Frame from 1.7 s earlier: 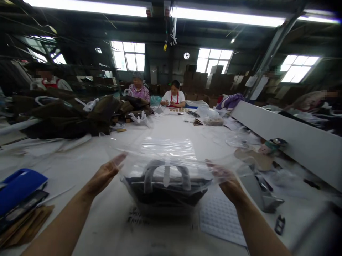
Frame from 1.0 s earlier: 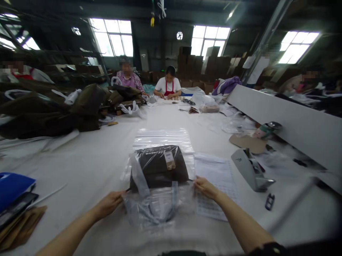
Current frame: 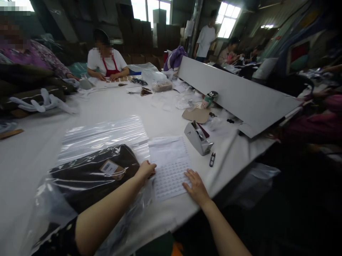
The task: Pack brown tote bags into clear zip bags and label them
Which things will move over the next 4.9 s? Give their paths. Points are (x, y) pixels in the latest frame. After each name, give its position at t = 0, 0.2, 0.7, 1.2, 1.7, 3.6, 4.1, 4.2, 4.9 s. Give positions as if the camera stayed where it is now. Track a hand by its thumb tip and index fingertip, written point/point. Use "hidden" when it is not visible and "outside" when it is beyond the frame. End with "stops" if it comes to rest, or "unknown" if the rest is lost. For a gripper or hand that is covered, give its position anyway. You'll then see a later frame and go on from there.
brown tote bag: (91, 181) (91, 181) (91, 181) (91, 181) (91, 181) (93, 193) (93, 176) (77, 177) (59, 214)
clear plastic zip bag: (85, 199) (85, 199) (85, 199) (85, 199) (85, 199) (98, 206) (89, 183) (76, 208) (71, 192)
left hand: (159, 165)/(157, 163) (160, 162)/(157, 164) (165, 159)/(164, 159) (163, 161)/(163, 162) (159, 162)/(163, 163) outside unknown
right hand: (185, 183)/(185, 173) (188, 181)/(186, 172) (168, 165)/(167, 162) (167, 166)/(166, 166) (167, 168)/(166, 165) (41, 184)/(48, 164) outside outside (127, 150)/(126, 154)

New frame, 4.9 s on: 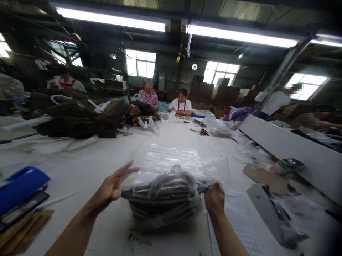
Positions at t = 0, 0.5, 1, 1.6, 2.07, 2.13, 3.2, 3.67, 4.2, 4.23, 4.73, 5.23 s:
brown tote bag: (165, 203) (168, 196) (165, 184) (165, 193) (164, 190) (164, 190) hidden hidden (167, 191) (167, 191) (165, 189) (169, 185)
clear plastic zip bag: (168, 191) (175, 184) (168, 167) (166, 216) (165, 212) (166, 212) hidden hidden (171, 214) (171, 214) (168, 216) (172, 216)
left hand: (121, 189)/(133, 166) (133, 151)/(135, 153) (126, 129)/(131, 130) (129, 243)/(134, 241) (129, 228)/(133, 232) (135, 220)/(137, 223) unknown
right hand: (213, 181)/(207, 183) (246, 176)/(244, 175) (228, 134)/(227, 136) (210, 232)/(213, 245) outside outside (271, 236)/(265, 233) (304, 222)/(304, 217) (272, 220)/(279, 230) (259, 215)/(265, 224) (157, 199)/(160, 191) (209, 244)/(198, 245)

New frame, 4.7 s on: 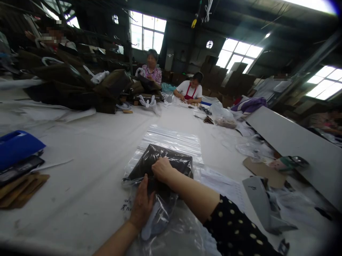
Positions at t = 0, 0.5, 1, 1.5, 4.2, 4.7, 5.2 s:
brown tote bag: (162, 169) (168, 166) (167, 179) (164, 187) hidden (162, 186) (155, 187)
clear plastic zip bag: (163, 193) (168, 194) (161, 190) (156, 207) hidden (158, 197) (153, 198)
left hand: (153, 192)/(149, 178) (158, 180)/(158, 166) (133, 238)/(144, 230) (119, 236)/(119, 247) unknown
right hand: (153, 178)/(156, 170) (200, 224)/(190, 224) (184, 223)/(177, 221) (182, 232)/(177, 233) unknown

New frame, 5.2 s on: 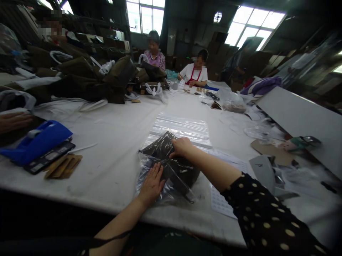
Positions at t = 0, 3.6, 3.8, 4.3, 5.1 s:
brown tote bag: hidden (146, 109) (168, 139) (191, 164) (191, 195)
left hand: (164, 180)/(164, 167) (144, 71)/(140, 73) (170, 100)/(163, 102) (206, 142)/(194, 141) (139, 172)/(155, 162)
right hand: (172, 156)/(175, 145) (215, 163)/(222, 150) (187, 158)/(198, 138) (213, 161)/(207, 153) (213, 186)/(203, 178)

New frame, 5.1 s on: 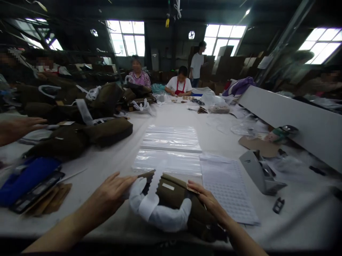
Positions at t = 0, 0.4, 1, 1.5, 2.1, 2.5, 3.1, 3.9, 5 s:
brown tote bag: (176, 205) (163, 212) (169, 180) (170, 191) (167, 189) (168, 185) (169, 188) (169, 182) (169, 182)
clear plastic zip bag: (167, 164) (167, 164) (167, 164) (167, 164) (167, 164) (167, 164) (167, 164) (170, 159) (166, 152)
left hand: (123, 191)/(137, 178) (135, 181)/(150, 178) (147, 182)/(143, 170) (144, 191)/(141, 184) (162, 184)/(161, 167) (162, 183)/(161, 167) (158, 181)/(160, 169) (158, 156)/(157, 158) (158, 150)/(153, 151)
right hand: (197, 192)/(188, 185) (193, 202)/(198, 192) (191, 180)/(194, 159) (191, 191)/(196, 171) (173, 188)/(173, 170) (173, 183)/(172, 169) (174, 188)/(172, 189) (187, 160)/(186, 162) (186, 154)/(186, 153)

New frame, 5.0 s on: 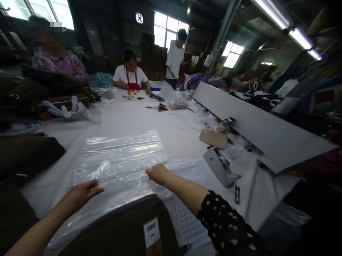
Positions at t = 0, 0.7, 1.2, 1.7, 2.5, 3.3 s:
brown tote bag: (128, 233) (128, 233) (128, 233) (128, 233) outside outside
clear plastic zip bag: (118, 186) (123, 180) (119, 178) (117, 204) (110, 221) (100, 235)
left hand: (101, 190)/(92, 194) (80, 192)/(75, 193) unknown
right hand: (149, 179)/(149, 176) (162, 159)/(161, 158) (169, 188)/(161, 181) (176, 237)/(178, 209) outside outside

